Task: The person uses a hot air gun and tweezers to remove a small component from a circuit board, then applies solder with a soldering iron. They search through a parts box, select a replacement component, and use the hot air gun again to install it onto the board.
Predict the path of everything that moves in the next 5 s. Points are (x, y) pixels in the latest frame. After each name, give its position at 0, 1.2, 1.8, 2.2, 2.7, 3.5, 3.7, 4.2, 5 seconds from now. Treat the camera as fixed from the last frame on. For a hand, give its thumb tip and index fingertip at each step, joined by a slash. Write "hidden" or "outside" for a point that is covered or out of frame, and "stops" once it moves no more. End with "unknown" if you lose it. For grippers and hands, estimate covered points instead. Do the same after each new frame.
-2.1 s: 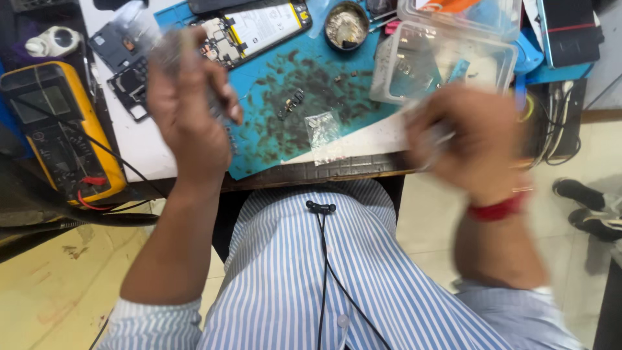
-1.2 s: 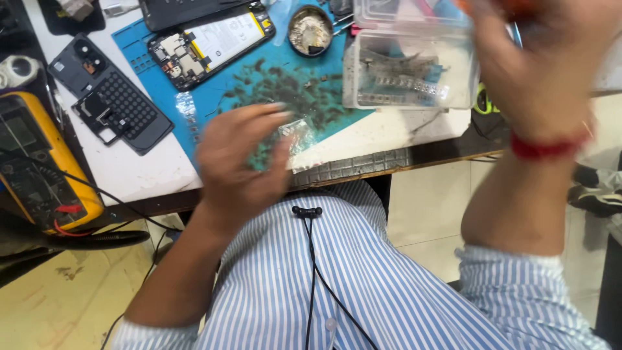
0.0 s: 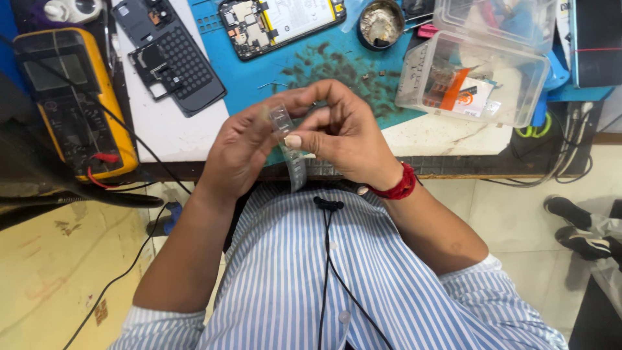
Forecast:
short clear strip of connectors: (290, 146) (299, 128) (281, 112) (467, 93) (463, 89) hidden hidden hidden hidden
small clear zip bag: (352, 136) (352, 136) (352, 136) (352, 136) (352, 136) (348, 124) (348, 128) hidden hidden
left hand: (262, 118)/(290, 104) (274, 109)/(300, 99) (235, 109)/(267, 96) (243, 131)/(247, 97) (281, 133)/(277, 102) (340, 168)/(343, 137) (339, 155)/(340, 145) (456, 87)/(459, 55) (415, 85)/(448, 51)
right hand: (299, 133)/(303, 106) (310, 144)/(314, 150) (297, 123)/(294, 109) (463, 101)/(465, 93) (548, 31)/(542, 32) (475, 129)/(510, 68) (481, 124)/(512, 69) (535, 60)/(532, 46) (457, 125)/(488, 87)

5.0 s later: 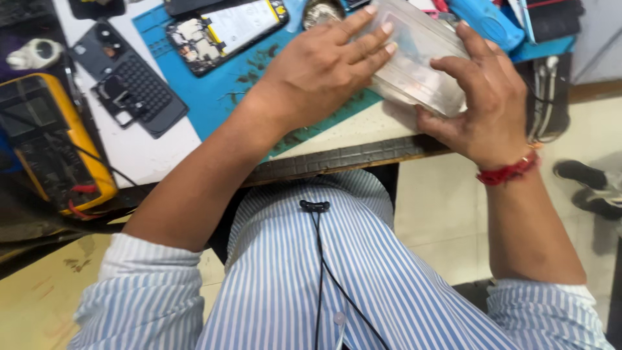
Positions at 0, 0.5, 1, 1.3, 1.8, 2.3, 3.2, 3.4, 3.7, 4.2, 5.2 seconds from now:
small circuit board: (265, 103) (265, 103) (265, 103) (265, 103) (257, 110) (268, 106) (285, 99) stops
tiny metal connector: (244, 104) (244, 104) (244, 104) (244, 104) (240, 103) (263, 107) (300, 114) (308, 115) (323, 118) (313, 116) (313, 116)
left hand: (368, 75)/(390, 37) (248, 163)/(224, 142) (250, 143)/(230, 117) (235, 118)/(222, 98) (231, 115)/(229, 107) (241, 120)/(254, 113) (17, 211)/(34, 209) outside (6, 201)/(2, 199) unknown
right hand: (420, 107)/(440, 65) (463, 143)/(493, 121) (460, 96)/(482, 76) (478, 127)/(496, 114) (292, 124)/(278, 111) (267, 126)/(270, 107) (322, 112)/(331, 106) (321, 111)/(331, 102) (333, 122)/(327, 112) (309, 142)/(305, 139) (228, 254)/(196, 232)

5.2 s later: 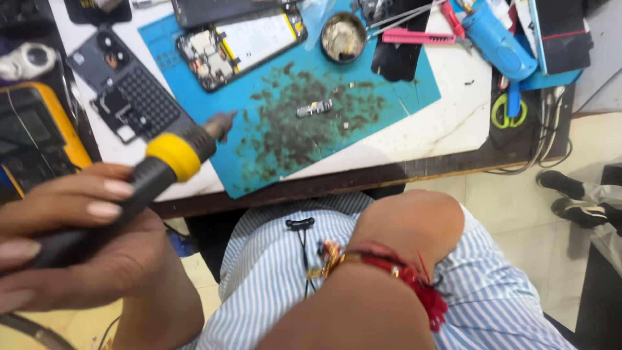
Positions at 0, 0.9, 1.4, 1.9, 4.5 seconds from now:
tiny metal connector: (346, 124) (346, 124) (346, 124) (346, 124) (306, 85)
black and yellow hot air gun: (160, 167) (182, 165) (217, 76) hidden (250, 59)
metal tweezers: (398, 18) (398, 18) (438, 49) (419, 102) (361, 82)
left hand: (28, 291)/(40, 221) (168, 135)/(173, 152) (188, 22)/(208, 50) unknown
right hand: (258, 255)/(230, 230) (416, 14)/(418, 3) (462, 42)/(467, 38) (389, 107)/(393, 106) (330, 96)/(336, 86)

